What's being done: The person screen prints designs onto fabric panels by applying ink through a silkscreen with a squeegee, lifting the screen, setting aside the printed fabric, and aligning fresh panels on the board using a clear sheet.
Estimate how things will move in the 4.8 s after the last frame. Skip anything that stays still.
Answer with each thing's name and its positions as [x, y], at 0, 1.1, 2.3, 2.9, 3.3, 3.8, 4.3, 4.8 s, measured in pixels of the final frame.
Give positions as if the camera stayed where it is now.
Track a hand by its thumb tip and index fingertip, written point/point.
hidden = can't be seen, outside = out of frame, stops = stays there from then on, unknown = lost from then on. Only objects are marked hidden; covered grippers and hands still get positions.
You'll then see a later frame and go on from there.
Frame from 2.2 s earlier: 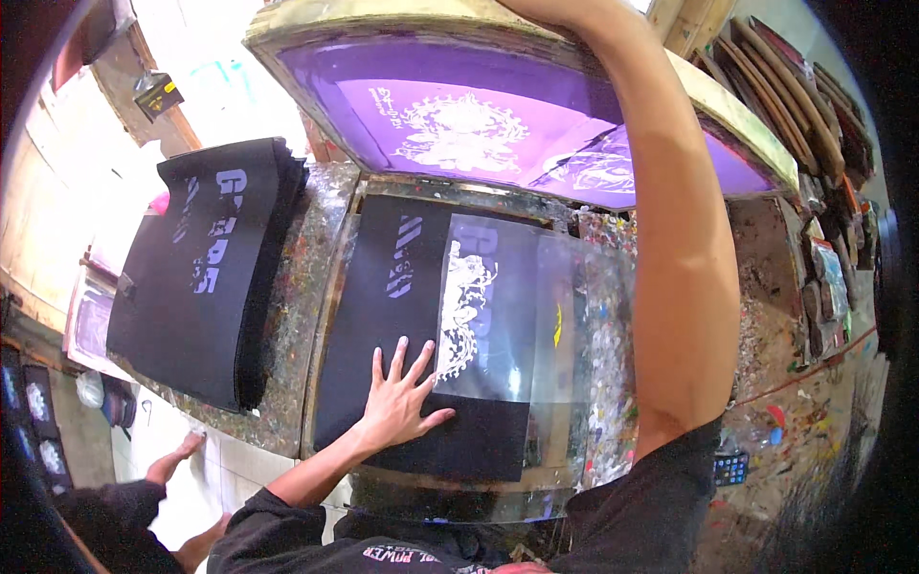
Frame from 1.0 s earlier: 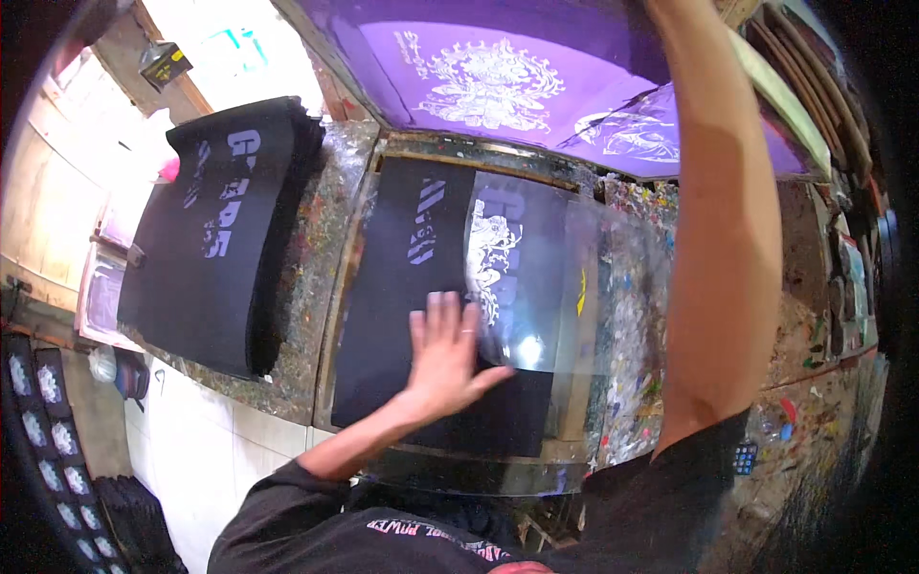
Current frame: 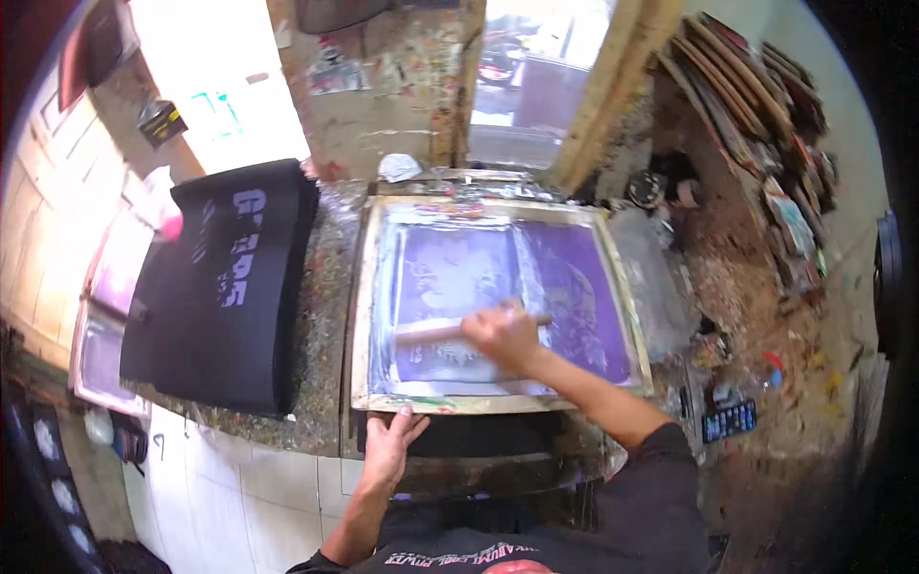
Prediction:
wooden silkscreen frame with purple mesh: [495, 304] [511, 273] [526, 140] [517, 132] [513, 125] [514, 126] [542, 171] [508, 306]
wooden squeegee: [471, 330] [483, 336] [487, 40] [466, 23] [456, 19] [467, 61] [478, 107] [495, 368]
black fabric panel: [474, 433] [474, 433] [172, 387] [251, 290] [251, 290] hidden hidden hidden
black fabric panel: [215, 284] [215, 284] [215, 284] [462, 337] [465, 328] [465, 324] [411, 439] [411, 439]
left hand: [407, 407]/[404, 397] [391, 376]/[381, 363] [271, 279]/[267, 254] [504, 391]/[489, 349] [489, 389]/[472, 346] [485, 391]/[465, 347] [484, 264]/[468, 241] [409, 410]/[404, 397]
right hand: [465, 328]/[474, 321] [453, 345]/[497, 322] [476, 40]/[532, 48] [465, 27]/[511, 36] [463, 16]/[512, 27] [460, 12]/[503, 17] [438, 120]/[486, 104] [482, 368]/[493, 355]

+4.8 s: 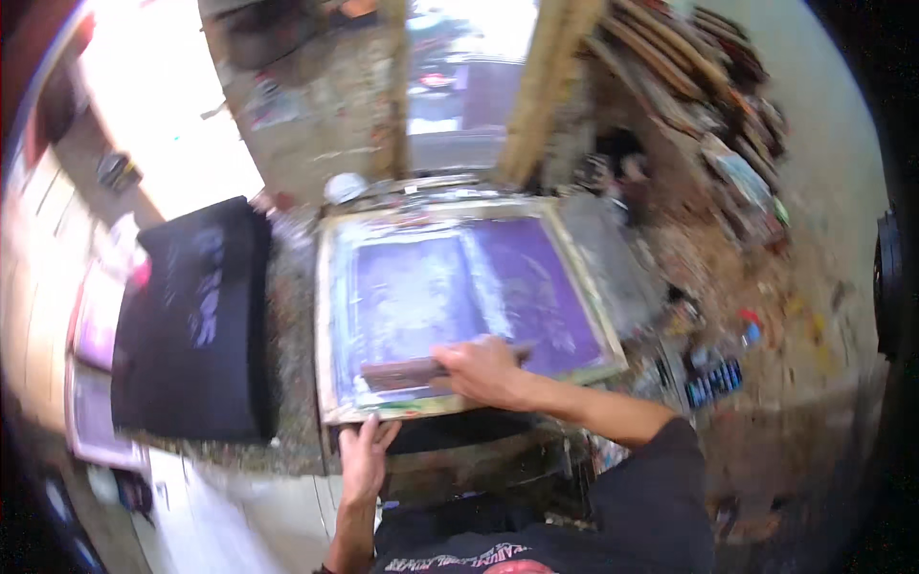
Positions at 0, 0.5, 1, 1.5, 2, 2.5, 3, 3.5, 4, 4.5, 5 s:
wooden squeegee: [445, 367] [423, 262] [418, 397] [420, 395] [420, 395] [420, 395] [420, 395] [420, 395] [420, 395] [420, 395] [435, 351]
small white ink bag: [346, 188] [346, 188] [346, 188] [357, 181] [420, 212] [424, 252] [463, 249] [494, 280] [346, 164] [350, 187] [350, 187]
left hand: [372, 415]/[368, 403] [388, 432]/[391, 431] [324, 302]/[302, 295] [331, 297]/[308, 288] [327, 296]/[306, 289] [330, 297]/[306, 286] [327, 299]/[306, 290] [327, 295]/[306, 287] [328, 301]/[305, 292] [323, 300]/[301, 292] [324, 375]/[323, 358]
right hand: [434, 369]/[444, 355] [417, 274]/[429, 260] [435, 405]/[440, 378] [350, 177]/[366, 169] [409, 179]/[396, 186] [393, 246]/[412, 253] [438, 236]/[440, 242] [486, 268]/[497, 274] [343, 164]/[355, 156] [418, 367]/[418, 345] [424, 369]/[442, 350]

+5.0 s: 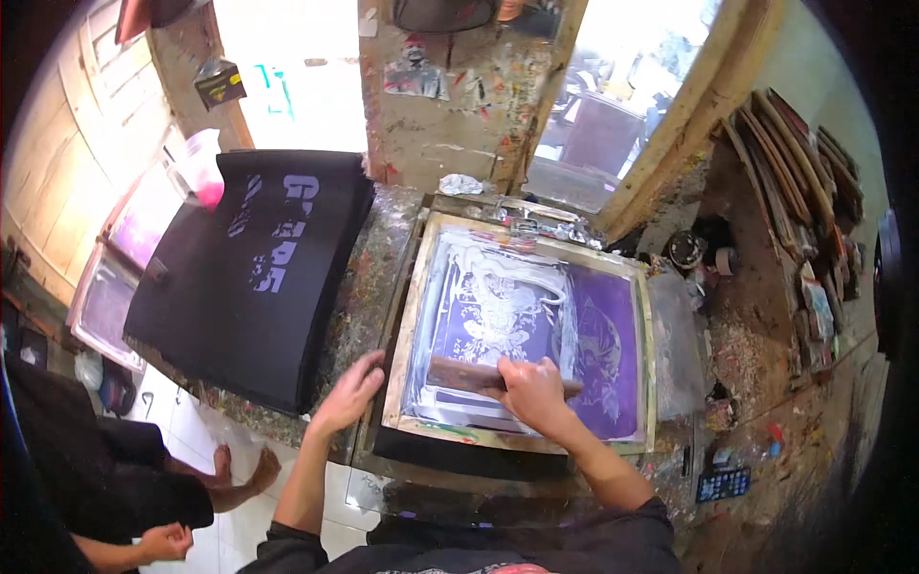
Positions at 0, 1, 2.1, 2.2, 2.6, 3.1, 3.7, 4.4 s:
wooden squeegee: [503, 379] [484, 409] [500, 413] [496, 414] [489, 413] [498, 407] [482, 406] [491, 417]
left hand: [380, 366]/[380, 347] [432, 171]/[429, 178] [447, 190]/[445, 190] [434, 185]/[432, 186] [433, 186]/[434, 186] [443, 175]/[447, 177] [413, 176]/[418, 178] [418, 183]/[421, 184]
right hand: [483, 392]/[507, 379] [490, 428]/[492, 408] [488, 439]/[499, 412] [484, 439]/[494, 412] [487, 430]/[491, 409] [469, 410]/[475, 401] [468, 417]/[471, 405] [493, 429]/[488, 417]

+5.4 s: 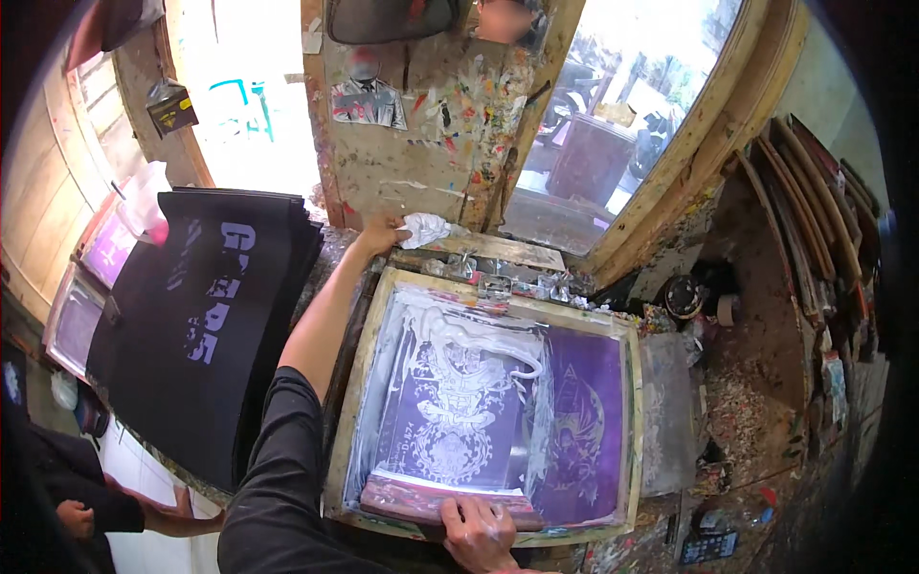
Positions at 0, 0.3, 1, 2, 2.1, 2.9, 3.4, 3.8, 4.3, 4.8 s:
wooden squeegee: [449, 505] [457, 504] [447, 513] [447, 513] [447, 513] [447, 513] [447, 513] [447, 513] [463, 484] [493, 337]
small white ink bag: [425, 230] [439, 237] [406, 242] [424, 238] [439, 234] [724, 345] hidden hidden hidden hidden
left hand: [414, 235]/[406, 231] [420, 235]/[418, 224] [405, 235]/[409, 227] [410, 226]/[412, 215] [422, 211]/[423, 200] [342, 344]/[342, 293] [348, 299]/[360, 273] [421, 314]/[427, 271] [387, 405]/[378, 352] [381, 522]/[328, 458]
right hand: [441, 523]/[450, 502] [450, 520]/[457, 500] [459, 352]/[464, 344] [446, 246]/[441, 231] [447, 236]/[449, 215] [735, 335]/[742, 333] [727, 357]/[731, 354] [626, 516]/[632, 505] [454, 494]/[469, 477] [465, 347]/[492, 329]

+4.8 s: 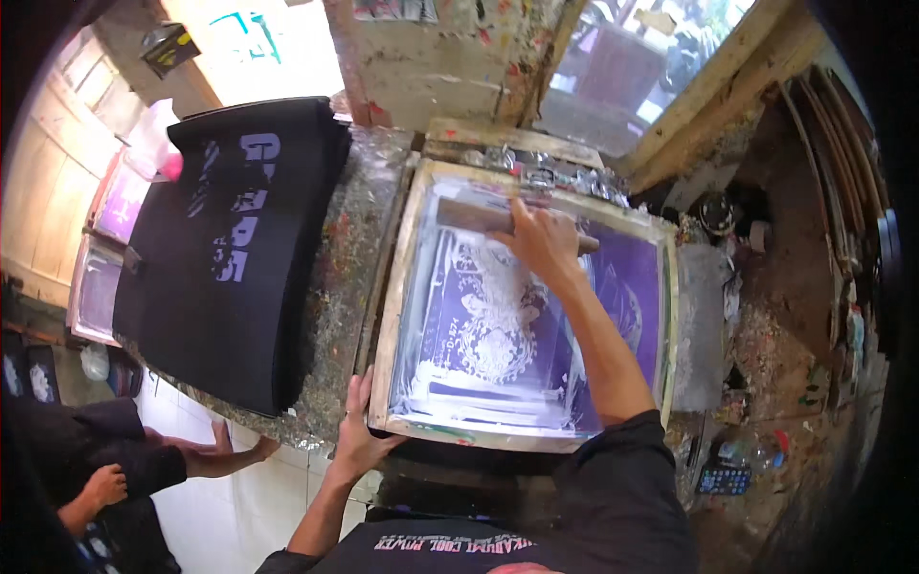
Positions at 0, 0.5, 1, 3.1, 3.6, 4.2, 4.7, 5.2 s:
wooden silkscreen frame with purple mesh: [528, 309] [528, 309] [558, 235] [621, 124] [594, 110] [594, 118] [585, 105] [563, 284]
wooden squeegee: [514, 228] [476, 413] [589, 214] [646, 2] outside outside outside [514, 359]
clear alignment sheet with white design: [699, 327] [699, 327] [699, 327] [699, 327] [699, 327] [699, 327] [622, 291] [685, 336]
black fabric panel: [218, 251] [218, 251] [218, 251] [218, 251] [481, 332] [494, 342] [498, 463] [498, 463]
left hand: [412, 435]/[354, 373] [404, 425]/[341, 370] [362, 328]/[264, 308] [624, 394]/[633, 364] [495, 409]/[486, 363] [497, 414]/[487, 370] [624, 352]/[615, 323] [369, 394]/[390, 357]
right hand: [486, 240]/[513, 220] [466, 420]/[484, 411] [537, 241]/[625, 208] outside/[661, 23] outside/[654, 8] outside outside [465, 374]/[507, 332]

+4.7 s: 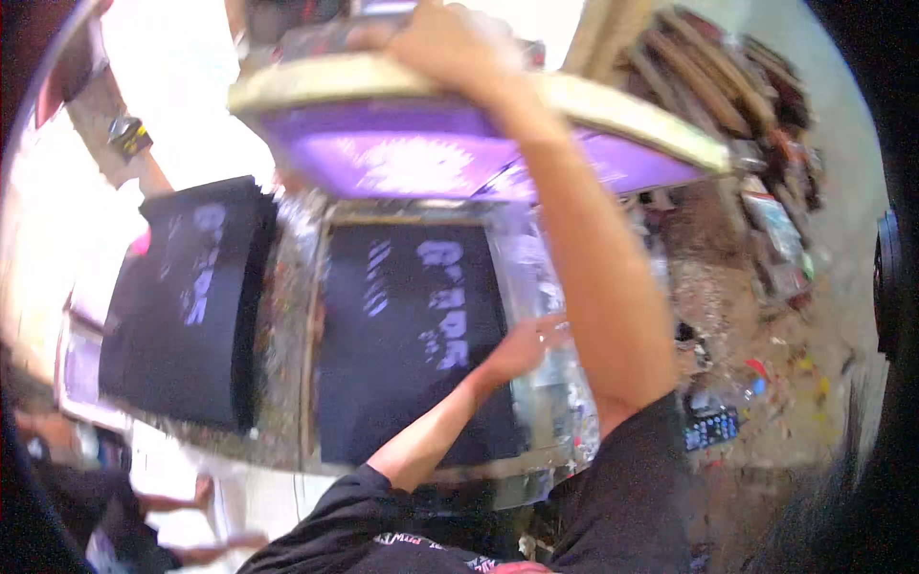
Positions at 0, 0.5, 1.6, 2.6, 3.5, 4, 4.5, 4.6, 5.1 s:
wooden silkscreen frame with purple mesh: [474, 136] [518, 309] [468, 318] [448, 159] [457, 133] [460, 136] [463, 139] [464, 140] [476, 122]
wooden squeegee: [395, 39] [425, 333] [441, 332] hidden [413, 34] [418, 33] stops
clear alignment sheet with white design: [538, 280] [593, 288] stops
black fabric panel: [414, 342] [414, 342] [414, 342] [418, 339] [167, 338] stops
left hand: [550, 330]/[540, 310] [318, 373]/[335, 350] [372, 425]/[381, 436] [355, 256]/[344, 235] [195, 383]/[208, 369] [463, 455]/[482, 405] [254, 197]/[319, 177] [218, 204]/[277, 172] [235, 210]/[241, 187]
right hand: [375, 32]/[434, 37] [380, 342]/[411, 309] [425, 332]/[439, 326] [368, 55]/[443, 81] [433, 28]/[485, 22] unknown

